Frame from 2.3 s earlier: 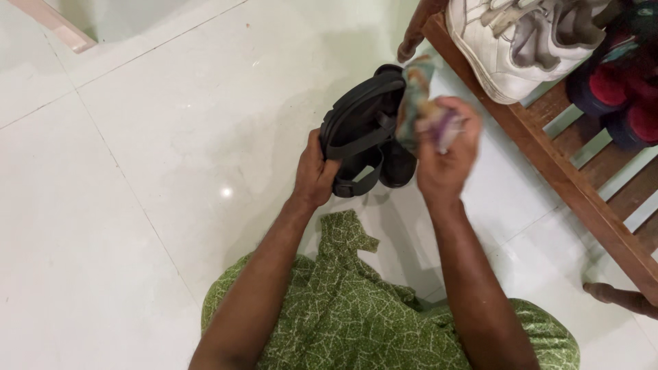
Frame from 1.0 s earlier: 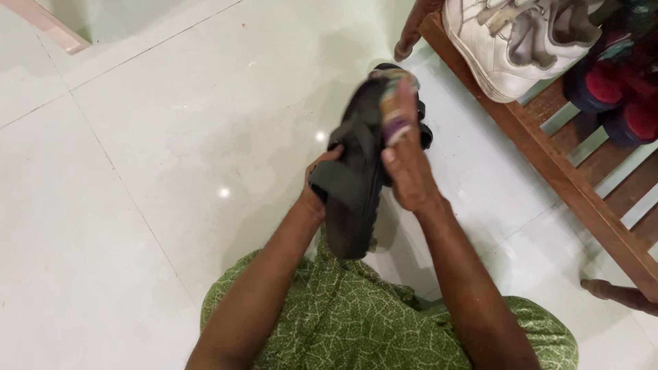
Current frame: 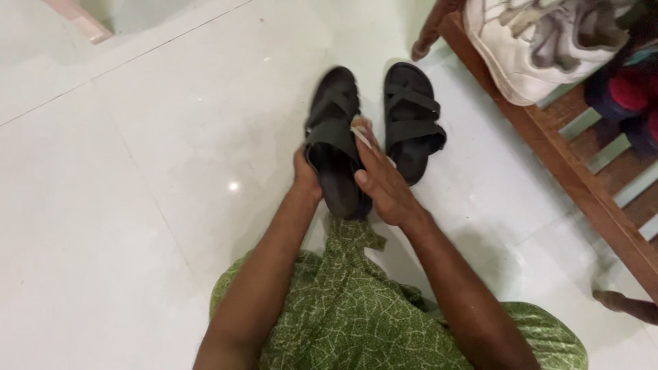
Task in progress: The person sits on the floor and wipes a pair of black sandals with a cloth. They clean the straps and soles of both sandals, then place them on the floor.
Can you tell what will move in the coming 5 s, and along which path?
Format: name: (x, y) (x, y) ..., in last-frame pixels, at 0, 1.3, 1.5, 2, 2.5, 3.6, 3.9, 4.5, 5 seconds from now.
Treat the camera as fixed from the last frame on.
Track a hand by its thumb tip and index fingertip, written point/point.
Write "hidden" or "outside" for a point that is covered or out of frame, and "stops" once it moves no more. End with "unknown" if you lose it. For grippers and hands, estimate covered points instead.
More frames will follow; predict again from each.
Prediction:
black strappy sandal: (335, 142) (356, 159) (313, 134) (366, 151) (406, 145) (379, 99) (374, 96) (397, 109) (348, 76)
striped multicolored cloth: (362, 132) (385, 135) (357, 153) (432, 193) (469, 109) (389, 138) (396, 136) (383, 131) (444, 145)
left hand: (313, 137)/(335, 129) (332, 145)/(353, 141) (289, 135)/(312, 122) (272, 121)/(323, 120) (368, 177)/(379, 151) (363, 160)/(344, 112) (363, 161)/(343, 111) (363, 169)/(359, 124) (323, 143)/(299, 98)
right hand: (364, 173)/(364, 131) (382, 157)/(384, 133) (335, 202)/(356, 143) (453, 159)/(422, 130) (456, 120)/(472, 102) (389, 143)/(391, 136) (387, 148)/(387, 137) (394, 149)/(395, 136) (480, 120)/(477, 116)

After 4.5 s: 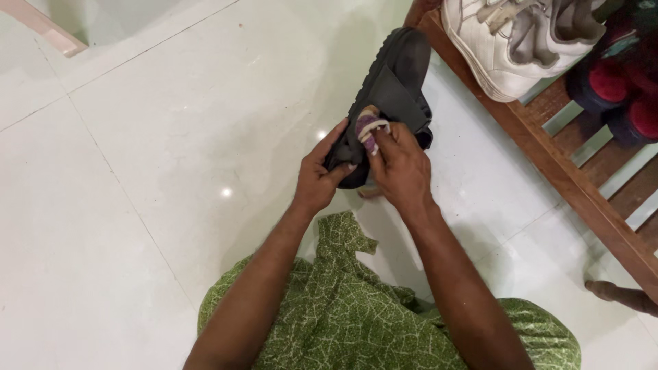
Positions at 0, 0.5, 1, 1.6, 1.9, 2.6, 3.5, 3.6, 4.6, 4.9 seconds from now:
black strappy sandal: (382, 105) (332, 74) (321, 131) (329, 150) (310, 141) (333, 140) (340, 144) stops
black strappy sandal: (423, 125) (423, 125) (423, 125) (404, 123) (395, 131) (383, 138) (383, 132) stops
striped multicolored cloth: (370, 128) (431, 140) (444, 198) (428, 195) (432, 198) (407, 164) outside outside outside (651, 226)
left hand: (352, 168)/(345, 122) (309, 143)/(283, 98) (259, 133)/(267, 119) (320, 158)/(266, 161) (279, 145)/(265, 125) (337, 166)/(308, 141) outside outside outside (596, 215)/(599, 215)
right hand: (382, 146)/(382, 132) (466, 114)/(463, 109) (416, 155)/(445, 164) (398, 170)/(421, 168) (409, 159)/(423, 156) (390, 175)/(406, 171) outside outside outside (642, 214)/outside

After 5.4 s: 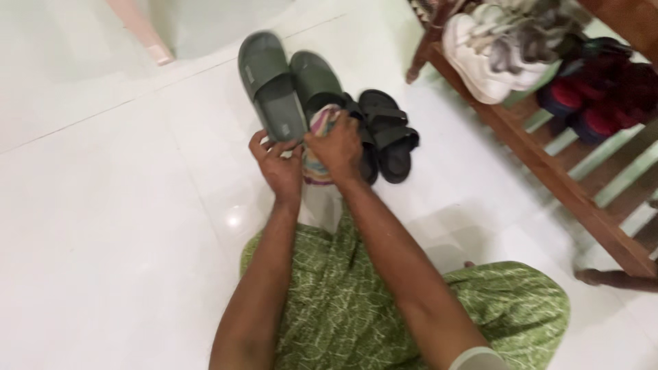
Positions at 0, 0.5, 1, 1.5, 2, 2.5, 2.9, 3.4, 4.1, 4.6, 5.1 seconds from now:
black strappy sandal: (362, 144) (362, 144) (344, 136) (383, 113) (546, 141) (625, 166) (619, 168) stops
black strappy sandal: (389, 134) (389, 134) (379, 132) (427, 122) (587, 184) outside outside hidden hidden hidden hidden
striped multicolored cloth: (321, 149) (349, 170) (393, 191) (421, 177) (571, 249) (610, 227) (622, 220) (487, 152) (430, 127) (392, 158) (419, 134)
green slide sandal: (271, 87) (259, 140) stops
green slide sandal: (320, 95) (293, 145) (293, 145) (293, 145) (293, 145) (293, 145) (293, 145) (304, 138) (396, 134) (369, 134) (341, 135)
left hand: (301, 149)/(296, 147) (290, 163)/(278, 153) (355, 166)/(326, 156) (375, 152)/(366, 134) (505, 186)/(503, 156) (600, 175)/(611, 150) (598, 176)/(593, 152) (326, 162)/(285, 141) (371, 165)/(386, 154) (365, 149)/(360, 129) (313, 119)/(341, 114)
right hand: (310, 136)/(342, 117) (362, 143)/(370, 137) (390, 160)/(407, 164) (435, 156)/(442, 166) (606, 221)/(603, 225) outside outside (547, 116)/(537, 116) (471, 113)/(456, 95) (387, 149)/(390, 141) (426, 127)/(411, 131)

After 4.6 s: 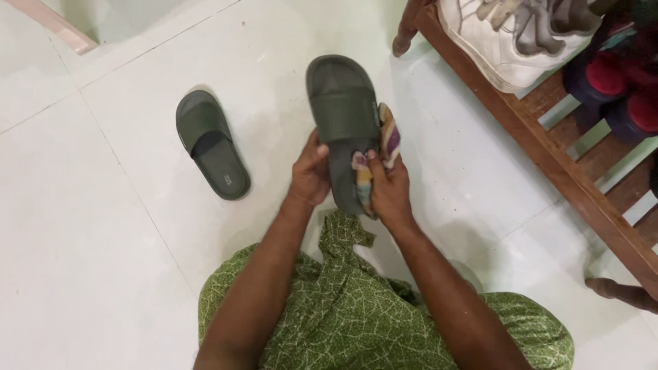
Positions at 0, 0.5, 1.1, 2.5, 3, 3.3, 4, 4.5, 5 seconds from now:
striped multicolored cloth: (375, 159) (410, 135) (343, 159) (341, 171) (324, 160) (406, 173) (345, 185) (327, 165) (379, 154)
green slide sandal: (345, 128) (306, 134) (326, 136) (334, 126) (294, 120) (373, 163) (332, 136) (292, 122) (298, 130)
left hand: (339, 154)/(335, 119) (267, 118)/(307, 104) (300, 128)/(337, 124) (305, 127)/(343, 124) (273, 113)/(310, 102) (345, 141)/(376, 137) (295, 131)/(333, 124) (271, 118)/(308, 108) (250, 117)/(308, 105)
right hand: (369, 151)/(374, 135) (419, 128)/(400, 127) (327, 206)/(333, 168) (316, 205)/(333, 157) (303, 236)/(312, 165) (360, 165)/(362, 153) (349, 179)/(349, 148) (314, 198)/(314, 165) (395, 150)/(389, 143)

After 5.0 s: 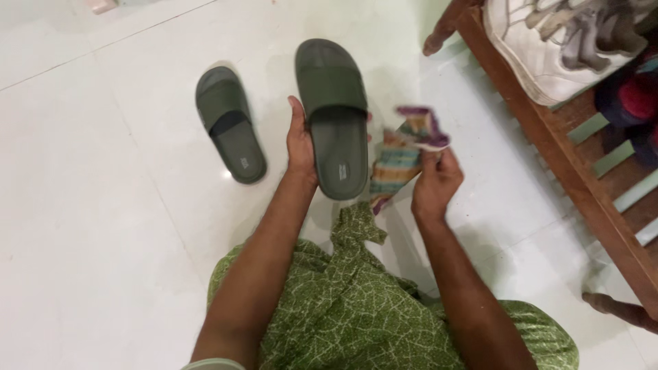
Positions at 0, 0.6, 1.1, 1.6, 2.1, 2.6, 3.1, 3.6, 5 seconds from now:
striped multicolored cloth: (406, 152) (426, 123) (378, 145) (382, 135) (367, 165) (381, 161) (407, 156) (429, 147) (443, 122)
green slide sandal: (333, 118) (375, 173) (336, 126) (355, 141) (354, 136) (367, 153) (378, 169) (390, 172) (395, 156)
left hand: (287, 100)/(344, 95) (359, 145)/(380, 137) (286, 118)/(339, 111) (344, 118)/(342, 97) (349, 128)/(352, 107) (357, 138)/(372, 115) (370, 140)/(389, 140) (374, 152)/(395, 157) (386, 186)/(393, 152)
right hand: (423, 150)/(418, 142) (423, 146)/(410, 129) (372, 163)/(367, 153) (378, 166)/(376, 156) (365, 168)/(378, 138) (393, 150)/(382, 134) (405, 139)/(400, 125) (442, 127)/(434, 117) (452, 125)/(451, 107)

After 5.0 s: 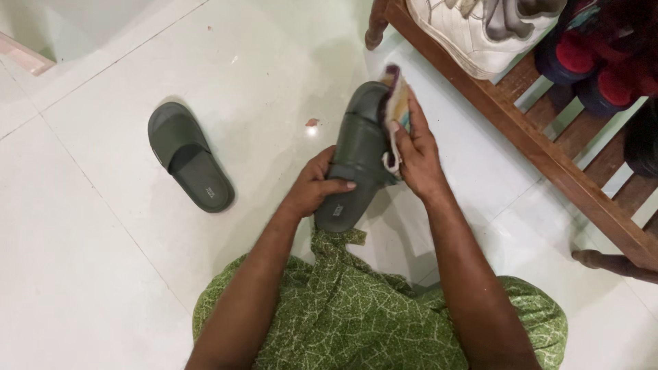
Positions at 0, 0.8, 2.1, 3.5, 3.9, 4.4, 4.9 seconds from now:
striped multicolored cloth: (395, 113) (353, 137) (363, 188) (378, 190) (347, 207) (318, 179) (315, 168)
green slide sandal: (357, 156) (315, 128) (354, 144) (359, 153) (350, 148) (316, 124) (309, 121)
left hand: (353, 187)/(355, 151) (324, 146)/(305, 116) (324, 149)/(360, 158) (335, 151)/(372, 155) (316, 151)/(351, 149) (305, 140)/(334, 131) (289, 124)/(320, 124)
right hand: (404, 115)/(401, 97) (340, 154)/(351, 125) (334, 176)/(338, 164) (363, 159)/(360, 165) (330, 185)/(337, 160) (319, 201)/(327, 148) (296, 210)/(309, 152)

